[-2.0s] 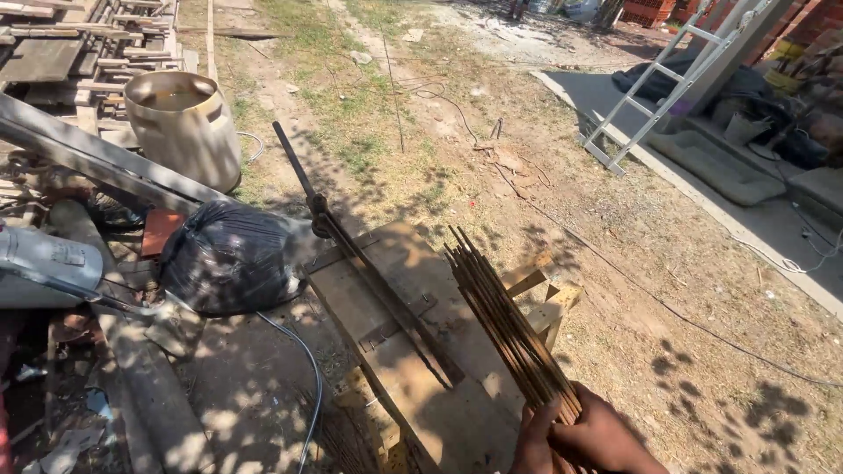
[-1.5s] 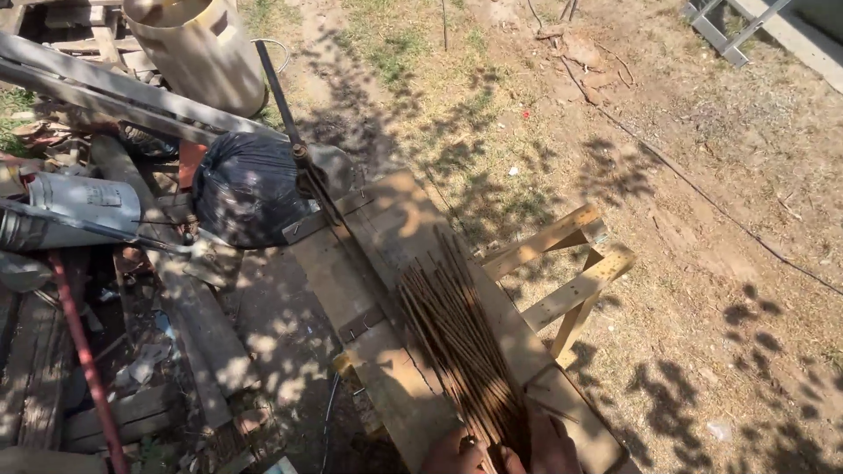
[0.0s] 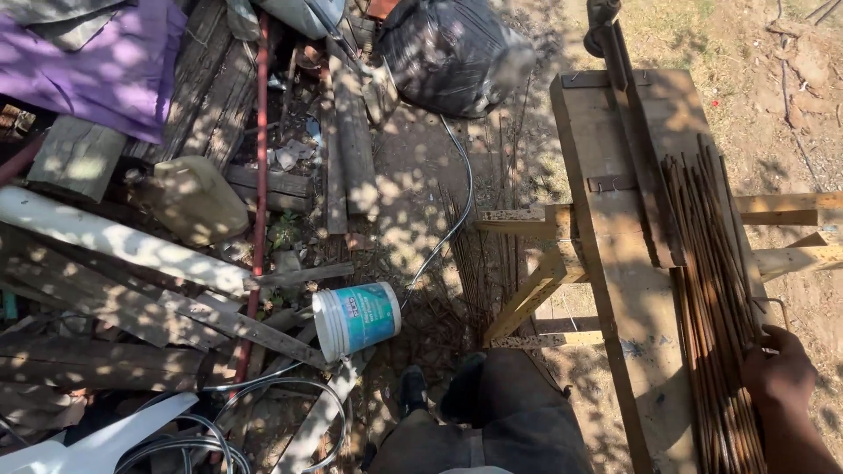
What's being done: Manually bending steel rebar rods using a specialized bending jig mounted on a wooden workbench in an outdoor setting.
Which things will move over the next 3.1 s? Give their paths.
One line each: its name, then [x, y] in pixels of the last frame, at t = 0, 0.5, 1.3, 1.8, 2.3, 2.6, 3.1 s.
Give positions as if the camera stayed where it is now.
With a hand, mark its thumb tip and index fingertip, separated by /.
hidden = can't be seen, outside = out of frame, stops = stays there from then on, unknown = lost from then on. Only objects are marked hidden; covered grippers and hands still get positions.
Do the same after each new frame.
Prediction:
rusty rebar rod: hidden hidden [623, 153] [622, 144] [635, 95] [638, 70] [641, 75]
right hand: [756, 344]/[764, 327] [742, 312]/[751, 303] [650, 208]/[660, 204] [633, 177]/[637, 174] [601, 81]/[621, 81] [607, 52]/[616, 59] [610, 53]/[617, 62]

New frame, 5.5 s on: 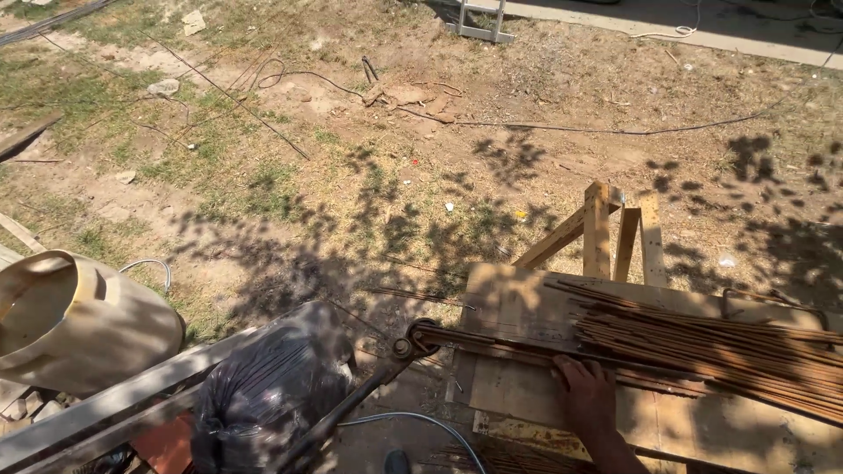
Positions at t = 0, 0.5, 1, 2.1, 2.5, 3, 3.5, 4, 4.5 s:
rebar bender lever handle: hidden hidden [450, 237] [450, 237] [450, 237] [450, 237] [450, 237] [364, 261] [290, 357]
rusty rebar rod: [560, 358] [508, 316] [454, 273] [383, 323] [388, 329] [391, 324] [399, 324] [406, 344] [422, 343]

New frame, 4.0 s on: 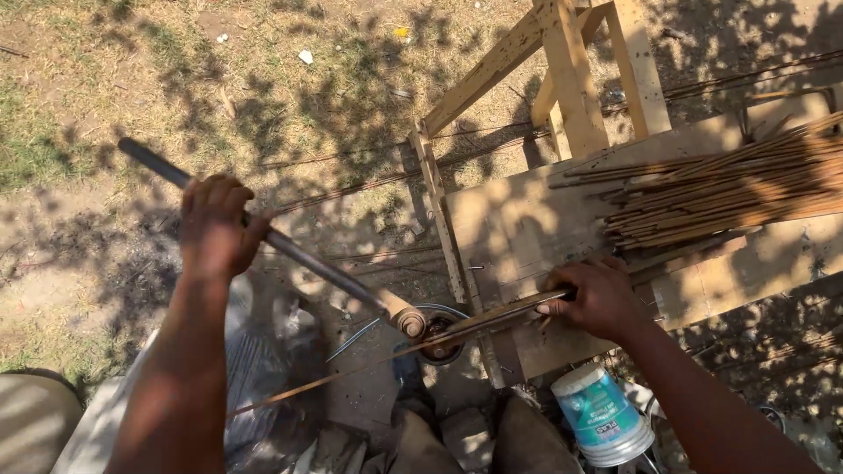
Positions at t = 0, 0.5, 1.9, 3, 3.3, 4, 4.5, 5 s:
rebar bender lever handle: [261, 230] [250, 397] [227, 326] [221, 290] [219, 291] [232, 351] [333, 423] [274, 196]
rusty rebar rod: [411, 350] [424, 331] [426, 336] [432, 332] [430, 331] [428, 323] [448, 342] [451, 345]
left hand: [263, 215]/[242, 206] [143, 460]/[141, 456] [353, 376]/[364, 324] [393, 367]/[387, 294] [400, 367]/[390, 295] [209, 409]/[163, 417] outside outside/[406, 458]
right hand: [536, 310]/[547, 293] [537, 299]/[545, 284] [491, 409]/[486, 396] [502, 402]/[481, 390] [502, 399]/[480, 393] [503, 393]/[484, 390] [498, 391]/[479, 389] [502, 404]/[487, 385]

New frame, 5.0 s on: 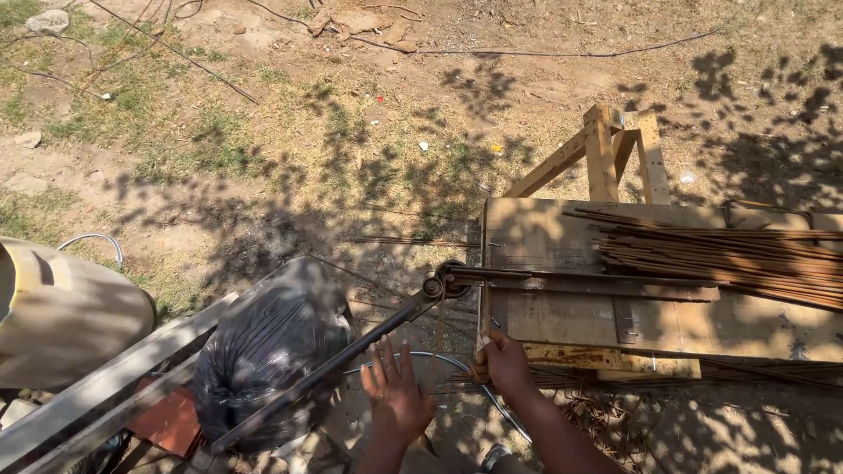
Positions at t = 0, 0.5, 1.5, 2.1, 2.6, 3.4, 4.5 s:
rebar bender lever handle: [323, 371] [323, 371] [323, 371] [323, 371] [323, 371] [310, 295] [295, 290]
rusty rebar rod: [461, 283] [461, 280] [480, 281] [487, 282] [490, 281] [488, 287] [511, 288]
left hand: [437, 396]/[402, 343] [409, 375]/[420, 336] [435, 274]/[430, 279] [436, 274]/[423, 287] [436, 274]/[430, 282] [245, 298]/[237, 324] [315, 295]/[287, 284]
right hand: [485, 341]/[478, 328] [474, 309]/[473, 308] [532, 296]/[524, 297] [543, 292]/[536, 306] [543, 289]/[534, 305] [542, 285]/[528, 297] [513, 324]/[501, 312]

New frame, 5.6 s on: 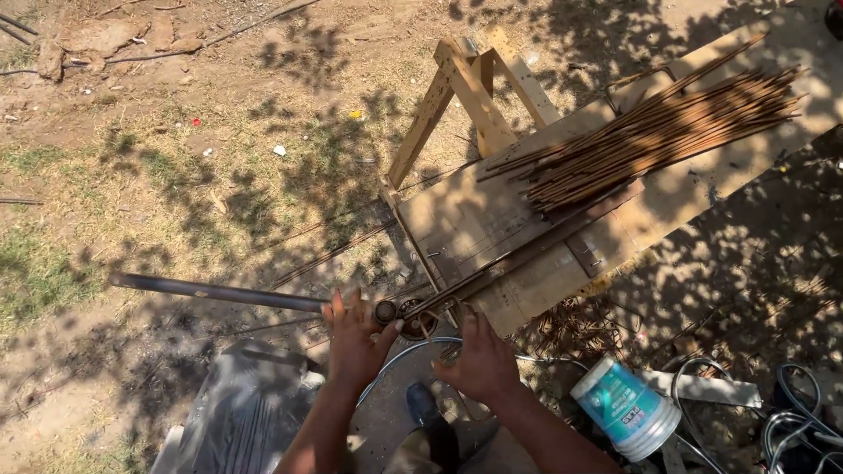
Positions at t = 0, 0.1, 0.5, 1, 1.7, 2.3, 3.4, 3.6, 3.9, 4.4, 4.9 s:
rebar bender lever handle: [241, 295] [246, 290] [269, 263] [293, 256] [275, 271] [240, 320] [233, 324] [233, 328] [235, 326] [236, 328] [241, 329]
rusty rebar rod: [441, 340] [441, 345] [442, 363] [440, 365] [449, 365] stops
left hand: [401, 323]/[393, 314] [402, 323]/[393, 316] [396, 330]/[392, 326] [386, 336]/[385, 332] [354, 324]/[339, 318] [165, 296]/[141, 313] [156, 305]/[141, 317] [156, 310]/[141, 321] [159, 306]/[142, 323] [163, 308]/[141, 324] [167, 309]/[142, 336]
right hand: [434, 362]/[467, 313] [433, 363]/[464, 309] [430, 369]/[461, 320] stops

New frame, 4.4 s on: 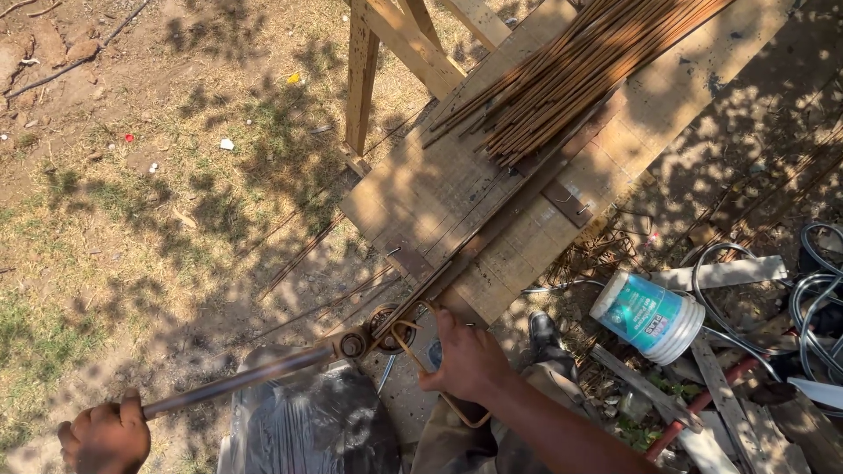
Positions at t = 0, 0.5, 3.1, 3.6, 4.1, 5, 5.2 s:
rebar bender lever handle: [211, 390] [214, 393] hidden [286, 432] [262, 393] [208, 307] [208, 307]
rusty rebar rod: [440, 365] [441, 367] [434, 345] hidden hidden hidden hidden
rusty rebar rod: hidden hidden hidden hidden [658, 54] [604, 91] [566, 178]
right hand: [421, 382]/[441, 321] [420, 381]/[442, 318] [421, 377]/[443, 320] [598, 393]/[607, 323] [666, 57]/[647, 33] [642, 78]/[621, 67] [569, 176]/[548, 173]

